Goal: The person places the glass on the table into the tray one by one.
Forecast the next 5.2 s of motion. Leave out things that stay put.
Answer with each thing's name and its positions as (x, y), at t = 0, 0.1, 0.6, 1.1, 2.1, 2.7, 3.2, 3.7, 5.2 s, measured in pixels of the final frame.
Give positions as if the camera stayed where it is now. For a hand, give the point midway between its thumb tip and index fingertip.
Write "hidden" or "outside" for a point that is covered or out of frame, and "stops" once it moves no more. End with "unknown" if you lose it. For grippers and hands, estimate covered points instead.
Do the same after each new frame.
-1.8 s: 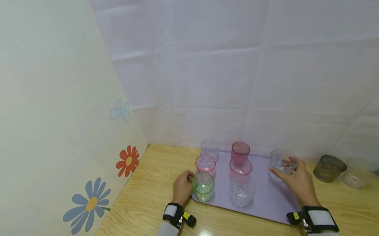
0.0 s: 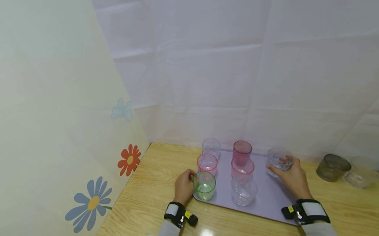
right hand: (288, 161) (288, 161) (289, 161) (289, 161) (290, 160) (293, 163) (299, 165) (312, 169) (357, 180)

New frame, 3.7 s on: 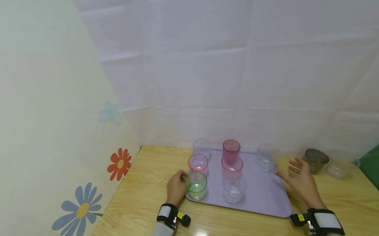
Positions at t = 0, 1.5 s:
right hand: (295, 164) (335, 172)

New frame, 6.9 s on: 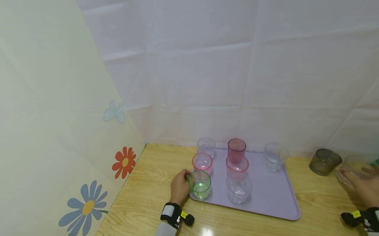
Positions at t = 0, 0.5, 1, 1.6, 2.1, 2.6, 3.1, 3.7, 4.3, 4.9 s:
clear glass: (356, 171) (357, 173) (358, 174) (357, 177) (356, 179) (352, 179) (348, 180) (343, 181) (340, 180) (339, 181)

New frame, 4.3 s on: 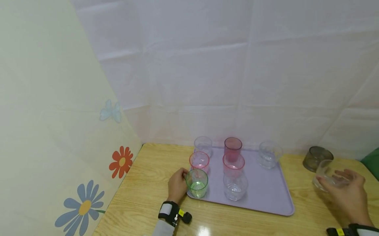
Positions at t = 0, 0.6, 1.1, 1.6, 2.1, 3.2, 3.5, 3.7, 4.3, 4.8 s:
clear glass: (332, 176) (331, 177) (327, 177) (323, 178) (320, 178) (310, 177) (309, 177) (308, 176) (301, 176) (296, 175)
right hand: (344, 173) (342, 174) (337, 174) (334, 174) (330, 174) (318, 174) (317, 173) (315, 173) (309, 172) (304, 172)

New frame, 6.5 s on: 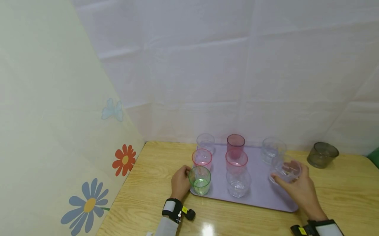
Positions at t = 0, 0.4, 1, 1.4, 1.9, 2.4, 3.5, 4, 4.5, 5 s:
right hand: (293, 167) (292, 169) (290, 170) (289, 170) (290, 168) (290, 168) (301, 170) (312, 172) (318, 171) (324, 169)

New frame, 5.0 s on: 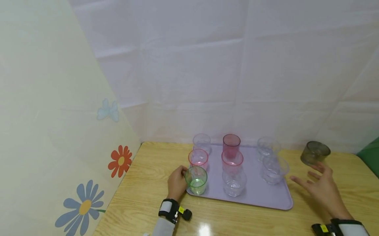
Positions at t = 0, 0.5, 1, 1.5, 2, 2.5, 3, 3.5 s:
right hand: (317, 167) (325, 165) (327, 162) (327, 160) (330, 159) (330, 158) (330, 155) (329, 153)

